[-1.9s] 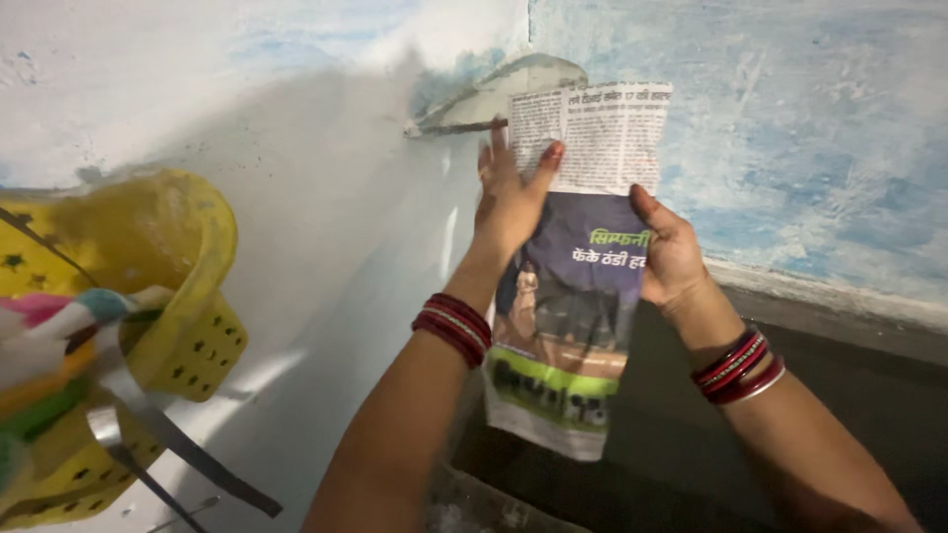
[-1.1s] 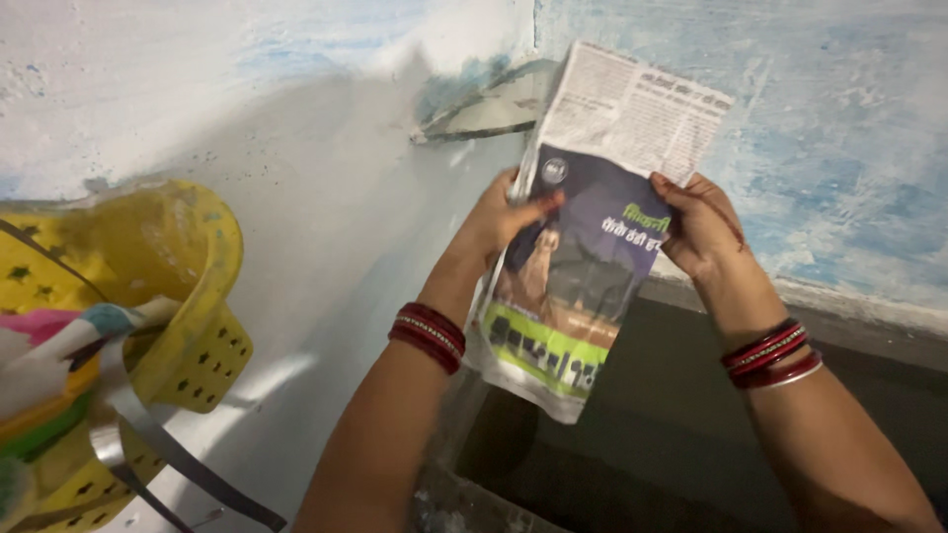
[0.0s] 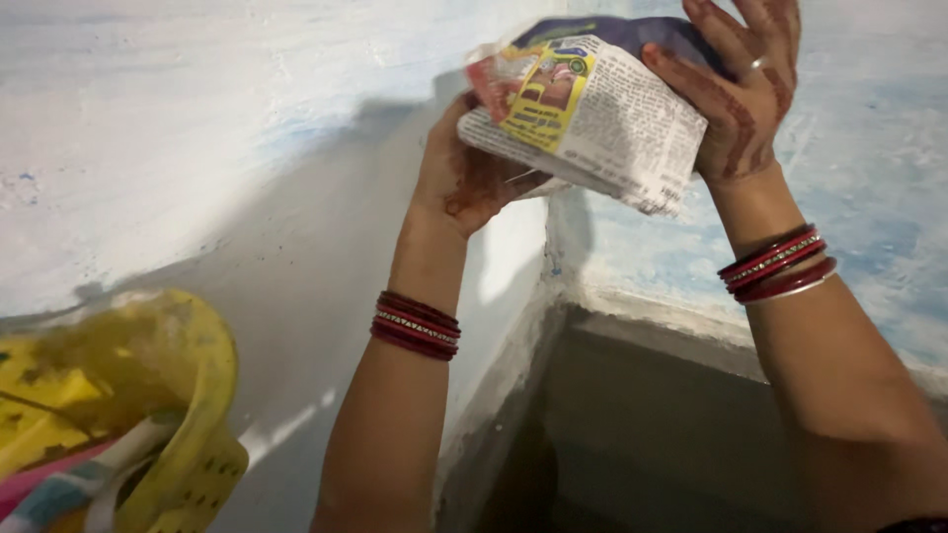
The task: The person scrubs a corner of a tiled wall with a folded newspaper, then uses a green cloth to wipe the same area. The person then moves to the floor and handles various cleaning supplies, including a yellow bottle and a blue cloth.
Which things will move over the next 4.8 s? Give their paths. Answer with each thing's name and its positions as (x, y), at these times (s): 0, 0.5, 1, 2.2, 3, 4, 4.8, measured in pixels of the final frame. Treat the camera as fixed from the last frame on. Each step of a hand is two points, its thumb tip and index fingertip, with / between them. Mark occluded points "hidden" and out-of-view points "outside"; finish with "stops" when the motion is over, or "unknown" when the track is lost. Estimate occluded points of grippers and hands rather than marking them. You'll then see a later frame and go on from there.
folded newspaper: (607, 81) (654, 100) (680, 92) (558, 126) (536, 123) (502, 153) (500, 139)
left hand: (471, 82)/(529, 83) (582, 138)/(611, 66) (589, 109)/(628, 73) (512, 172)/(522, 162) (565, 145)/(519, 117) (519, 162)/(481, 136) (522, 155)/(485, 130)
right hand: (666, 76)/(646, 52) (673, 98)/(667, 78) (791, 132)/(703, 131) (526, 156)/(506, 158) (543, 108)/(518, 91) (531, 119)/(529, 108) (498, 117)/(478, 112)

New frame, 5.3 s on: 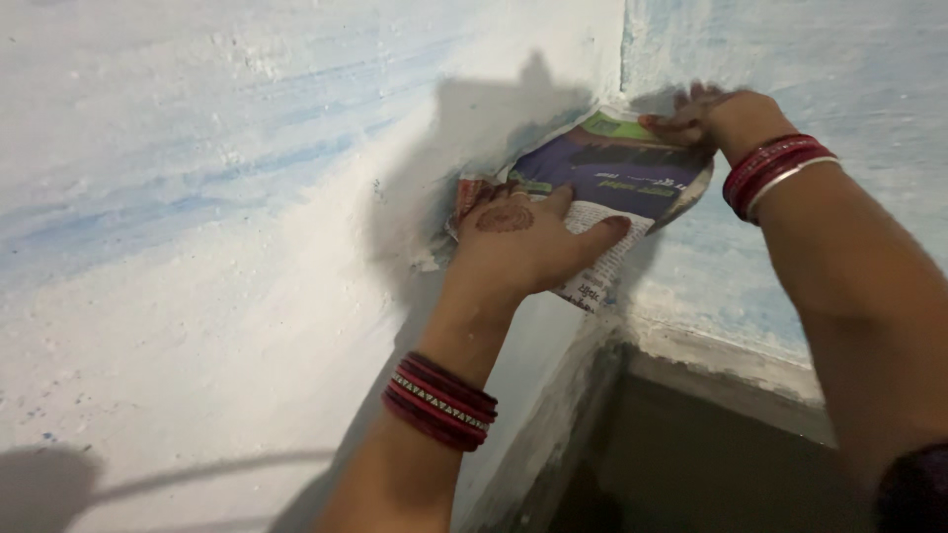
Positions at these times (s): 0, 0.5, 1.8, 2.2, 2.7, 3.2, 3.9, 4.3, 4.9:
folded newspaper: (578, 195) (594, 186) (616, 177) (598, 195) (603, 189) (591, 184) (594, 197) (591, 195) (597, 189)
left hand: (627, 233)/(559, 185) (648, 236)/(574, 180) (691, 250)/(588, 172) (763, 254)/(640, 139) (677, 258)/(579, 197) (665, 261)/(571, 219) (667, 283)/(557, 202) (631, 300)/(622, 219) (651, 272)/(638, 227)
right hand: (645, 110)/(644, 94) (676, 153)/(680, 158) (557, 209)/(538, 173) (569, 190)/(557, 158) (648, 109)/(670, 92) (586, 170)/(556, 149) (672, 130)/(665, 110) (720, 208)/(662, 174) (706, 224)/(670, 184)

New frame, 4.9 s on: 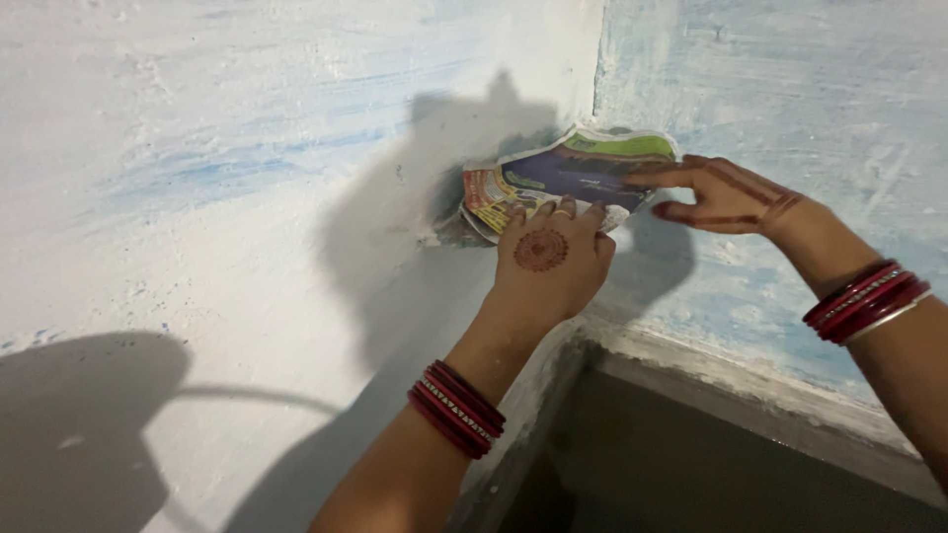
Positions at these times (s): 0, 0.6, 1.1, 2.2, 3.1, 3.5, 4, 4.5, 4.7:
folded newspaper: (566, 181) (575, 192) (584, 199) (580, 196) (602, 198) (597, 204) (593, 202) (596, 210) (595, 212)
left hand: (596, 240)/(592, 209) (522, 261)/(525, 248) (580, 295)/(573, 264) (602, 307)/(582, 273) (570, 278)/(514, 235) (508, 267)/(485, 206) (470, 232)/(468, 188) (489, 222)/(472, 171) (482, 213)/(477, 162)
right hand: (651, 214)/(626, 182) (627, 201)/(607, 186) (601, 245)/(595, 191) (701, 187)/(673, 179) (619, 241)/(581, 226) (592, 302)/(575, 227) (517, 253)/(522, 238) (531, 222)/(523, 221) (549, 215)/(546, 215)

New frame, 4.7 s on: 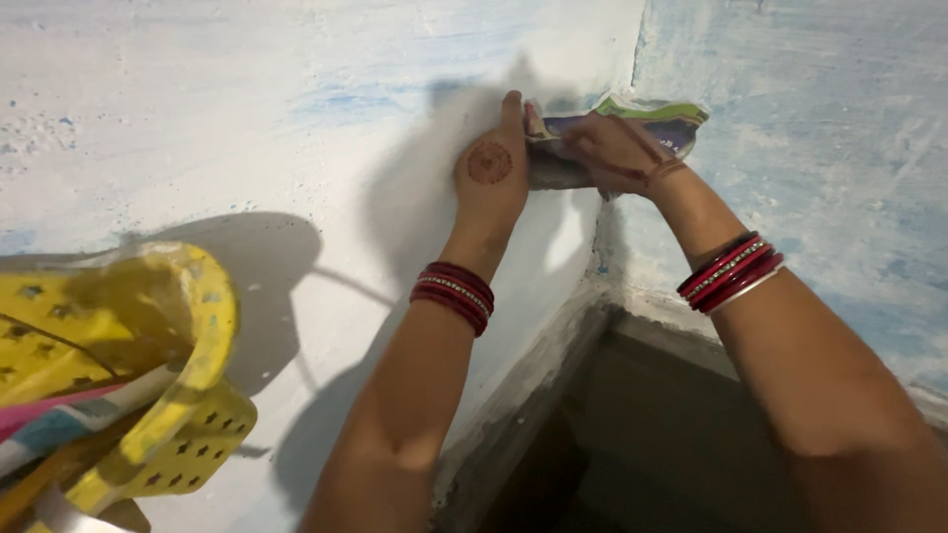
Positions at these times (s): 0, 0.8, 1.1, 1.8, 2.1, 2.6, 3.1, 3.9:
folded newspaper: (610, 144) (593, 145) (593, 141) (607, 143) (606, 133) (583, 134) (595, 143) (596, 152)
left hand: (517, 140)/(515, 96) (612, 125)/(620, 111) (623, 106)/(591, 113) (581, 140)/(577, 135) (642, 166)/(653, 131) (627, 153)/(611, 135) (629, 158)/(630, 140) (596, 141)/(582, 126)
right hand: (571, 148)/(568, 151) (522, 198)/(528, 173) (518, 217)/(525, 174) (607, 141)/(613, 150) (572, 98)/(559, 77) (570, 111)/(568, 99) (652, 130)/(652, 115) (624, 120)/(623, 105)

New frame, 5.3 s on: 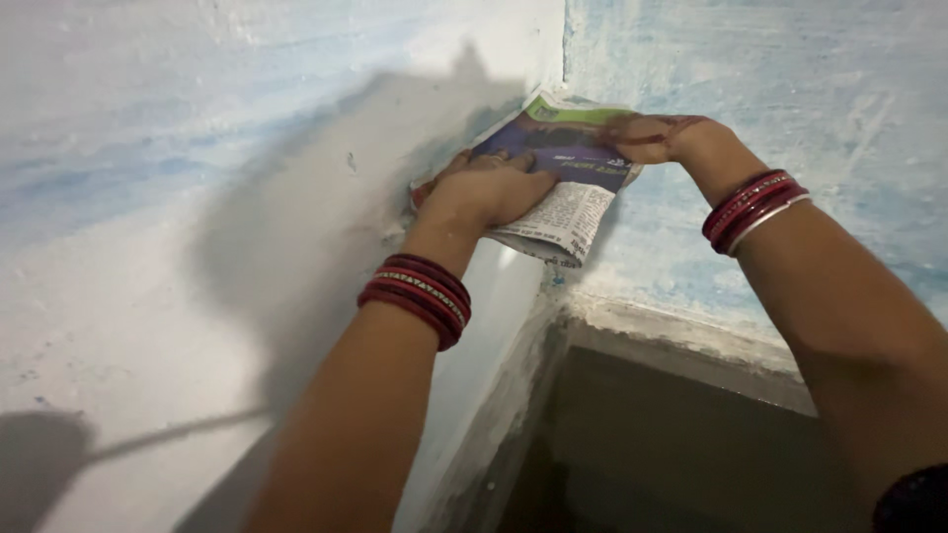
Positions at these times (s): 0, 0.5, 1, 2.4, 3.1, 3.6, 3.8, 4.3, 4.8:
folded newspaper: (536, 172) (551, 178) (544, 169) (528, 171) (536, 174) (535, 160) (543, 151) (543, 166) (541, 165)
left hand: (552, 173)/(527, 152) (568, 175)/(542, 150) (563, 175)/(539, 148) (534, 171)/(513, 147) (574, 126)/(564, 142) (604, 194)/(575, 144) (564, 192)/(563, 193) (498, 207)/(497, 205) (493, 207)/(494, 198)
right hand: (584, 136)/(588, 131) (618, 125)/(619, 111) (542, 154)/(520, 135) (557, 126)/(556, 112) (577, 149)/(561, 130) (584, 144)/(565, 130) (586, 130)/(572, 116) (548, 174)/(523, 140) (545, 170)/(517, 152)

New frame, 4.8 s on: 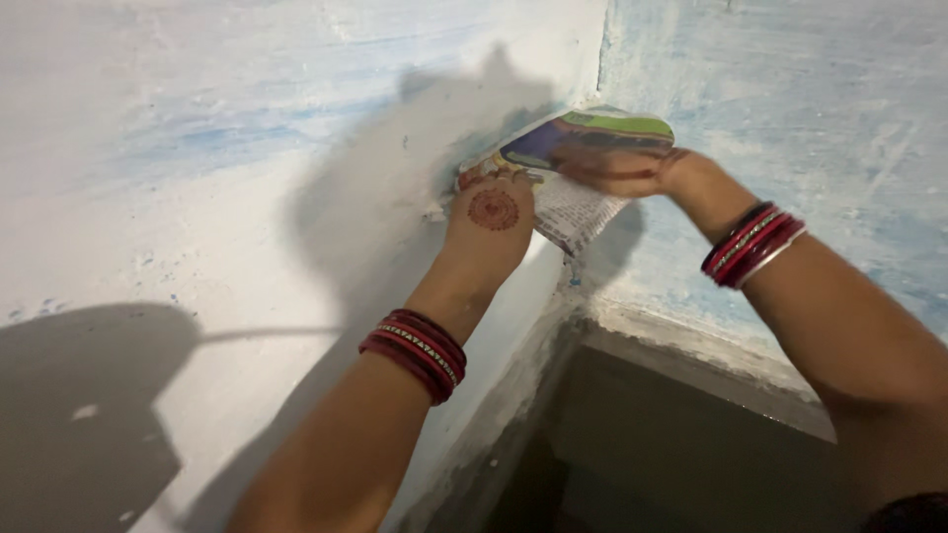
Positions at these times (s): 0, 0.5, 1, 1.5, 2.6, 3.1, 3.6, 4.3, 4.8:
folded newspaper: (563, 169) (589, 167) (606, 182) (605, 180) (601, 196) (709, 354) stops
left hand: (517, 202)/(519, 194) (537, 216)/(523, 179) (594, 217)/(551, 191) (592, 216)/(550, 196) (610, 217)/(568, 184) (715, 257)/(718, 194) (892, 396)/(923, 315) outside outside
right hand: (568, 173)/(546, 156) (632, 156)/(624, 149) (614, 183)/(592, 169) (601, 185)/(576, 164) (693, 172)/(693, 134) (735, 252)/(746, 178) (921, 396)/outside outside outside

